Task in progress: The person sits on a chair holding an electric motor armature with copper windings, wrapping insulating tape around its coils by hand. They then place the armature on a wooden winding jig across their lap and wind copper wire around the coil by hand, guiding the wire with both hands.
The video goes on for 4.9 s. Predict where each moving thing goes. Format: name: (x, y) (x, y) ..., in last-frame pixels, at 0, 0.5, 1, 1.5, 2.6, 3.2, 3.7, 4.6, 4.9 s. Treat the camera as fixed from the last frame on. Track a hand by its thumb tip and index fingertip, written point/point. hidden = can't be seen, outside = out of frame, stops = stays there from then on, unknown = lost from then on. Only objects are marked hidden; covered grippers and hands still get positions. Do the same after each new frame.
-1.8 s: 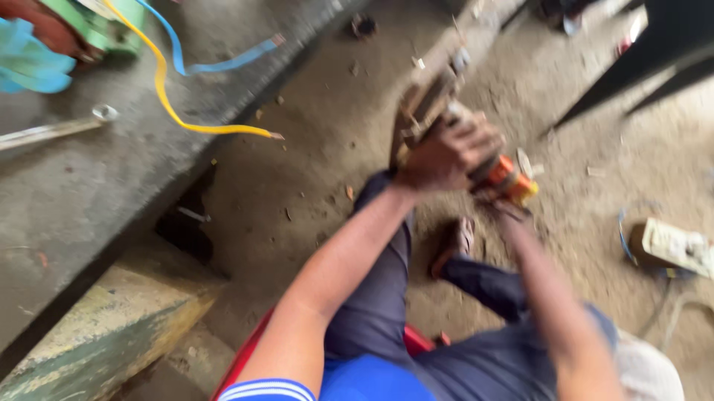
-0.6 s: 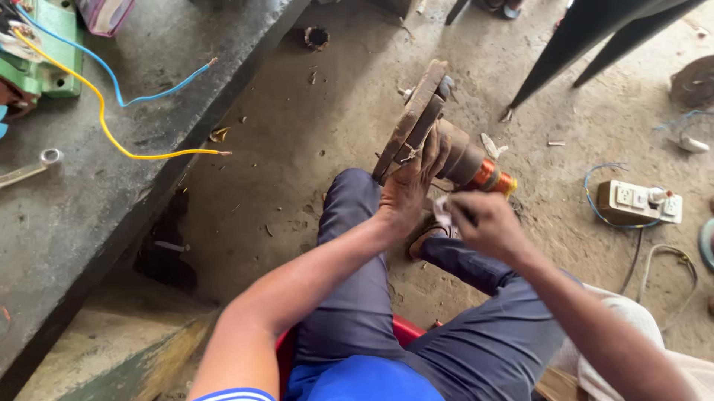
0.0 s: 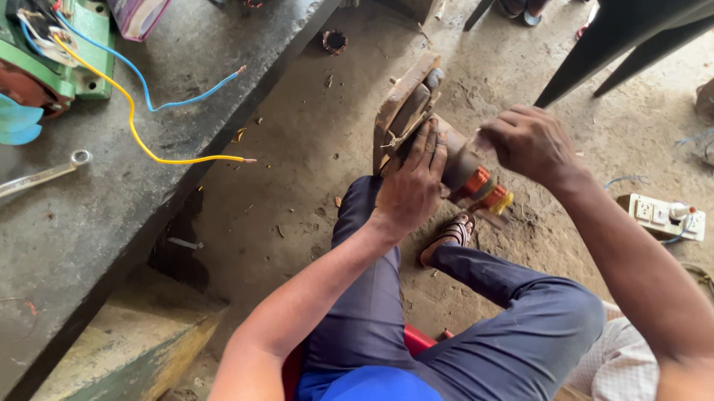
wooden winding jig with stepped copper coil former: (455, 162) (454, 145) (450, 143) (446, 157) (476, 160) (470, 158) (466, 162) (459, 152) (460, 151)
small white wire-guiding pad: (481, 140) hidden hidden hidden (515, 114) (504, 128) (509, 122) (474, 188) hidden
left hand: (441, 181)/(441, 137) (431, 149)/(434, 123) (427, 147)/(429, 116) (436, 82)/(445, 36) (456, 73)/(467, 53) (454, 80)/(466, 50) (450, 82)/(465, 50) (448, 77)/(463, 39) (441, 74)/(456, 36)
right hand: (489, 134)/(487, 139) (415, 237)/(413, 231) (458, 154)/(451, 147) (423, 165)/(422, 158) (519, 126)/(510, 131) (501, 130)/(495, 132) (504, 142)/(501, 135) (482, 186)/(475, 172) (429, 226)/(425, 210)

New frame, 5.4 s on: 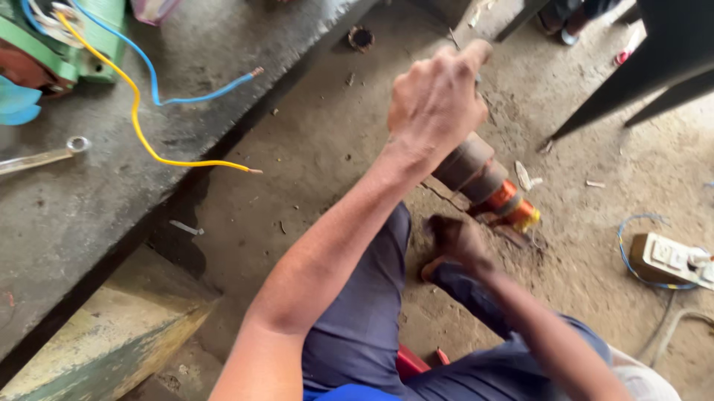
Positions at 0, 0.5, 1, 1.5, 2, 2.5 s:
small white wire-guiding pad: hidden hidden hidden (429, 231) (430, 228) (451, 227)
right hand: (444, 219)/(435, 215) (440, 236)/(439, 224) (433, 253)/(431, 234) (449, 242)/(447, 224) (454, 249)/(448, 227) (463, 229)/(459, 217)

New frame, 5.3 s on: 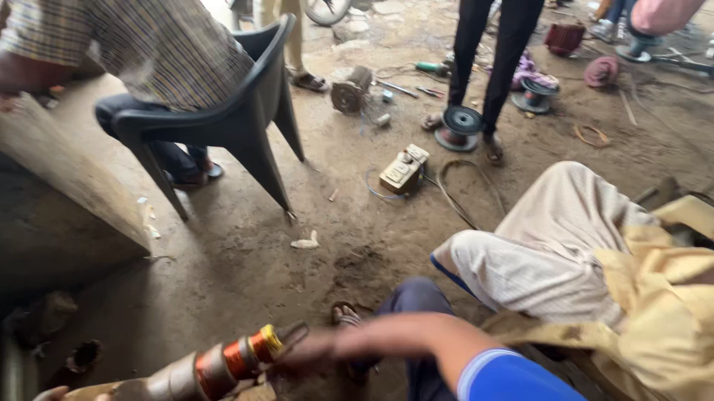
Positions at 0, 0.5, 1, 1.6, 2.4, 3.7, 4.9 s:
wooden winding jig with stepped copper coil former: hidden hidden (189, 369) (188, 400) outside (213, 396) (217, 398)
right hand: (285, 365)/(278, 366) (303, 371)/(304, 367) (285, 383)/(273, 373) outside (288, 392)/(281, 396) (286, 340)/(279, 325) (279, 357)/(270, 366)

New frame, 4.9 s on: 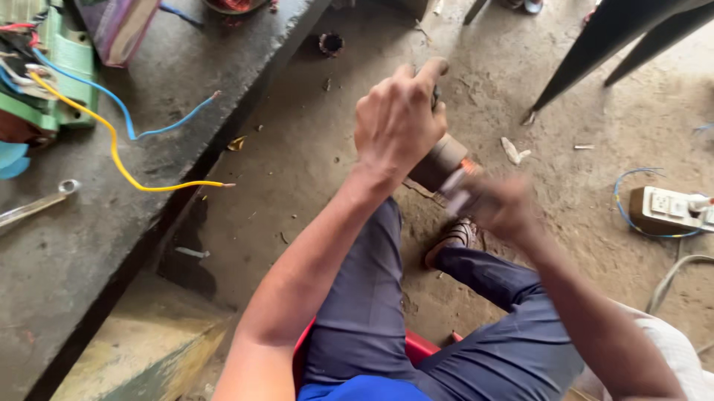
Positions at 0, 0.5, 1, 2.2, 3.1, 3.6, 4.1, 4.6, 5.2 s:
small white wire-guiding pad: (455, 193) (490, 152) (498, 134) (445, 195) (472, 167) (487, 153) (479, 150) hidden hidden
left hand: (435, 103)/(436, 69) (438, 104)/(437, 68) (429, 99)/(435, 62) (426, 101)/(434, 64) (436, 104)/(437, 70) (441, 104)/(448, 69) (437, 100)/(440, 63) (435, 97)/(436, 64) (425, 92)/(432, 56)
right hand: (467, 194)/(458, 191) (477, 161)/(475, 155) (480, 153)/(478, 145) (454, 198)/(443, 191) (470, 180)/(464, 171) (487, 163)/(475, 153) (474, 160)/(467, 152) (456, 189)/(449, 181) (423, 242)/(418, 225)

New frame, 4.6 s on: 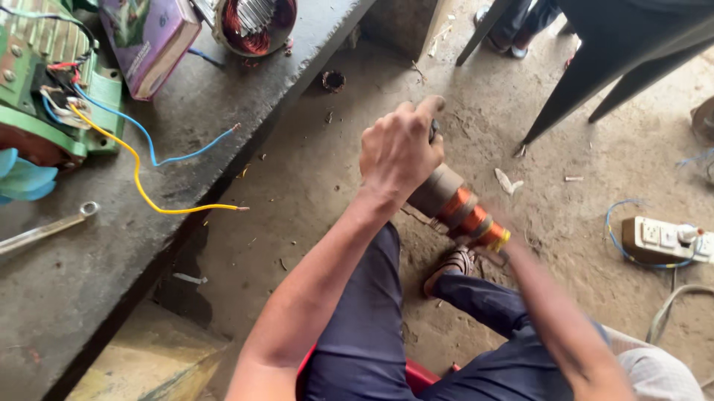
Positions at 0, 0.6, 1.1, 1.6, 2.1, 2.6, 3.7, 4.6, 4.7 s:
small white wire-guiding pad: hidden hidden (414, 253) (443, 226) (475, 187) (494, 177) hidden (415, 261) (412, 269)
right hand: (453, 217)/(447, 209) (423, 269)/(418, 252) (438, 272)/(426, 252) (452, 231)/(441, 224) (473, 209)/(471, 200) (483, 198)/(477, 190) (428, 254)/(427, 244) (433, 264)/(429, 257) (437, 274)/(431, 266)

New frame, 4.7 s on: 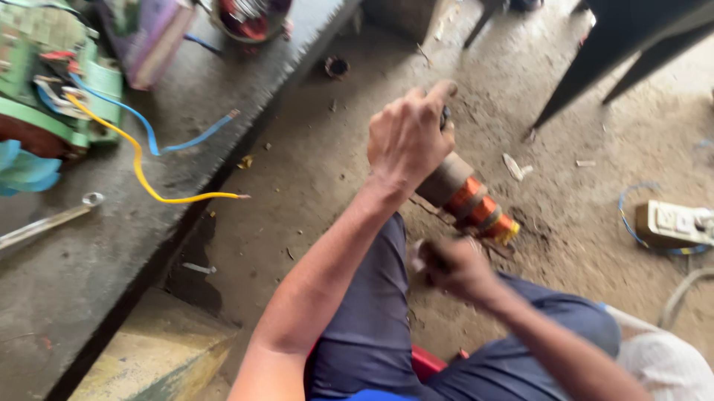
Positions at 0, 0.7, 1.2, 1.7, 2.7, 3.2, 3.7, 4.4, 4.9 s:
small white wire-guiding pad: (419, 256) hidden hidden hidden (462, 217) (499, 175) (501, 165) (463, 207) (437, 237)
right hand: (444, 261)/(438, 253) (454, 227)/(450, 210) (440, 270)/(432, 253) (448, 264)/(433, 240) (463, 220)/(462, 212) (483, 197)/(481, 185) (488, 196)/(487, 181) (442, 250)/(432, 242) (452, 261)/(443, 243)

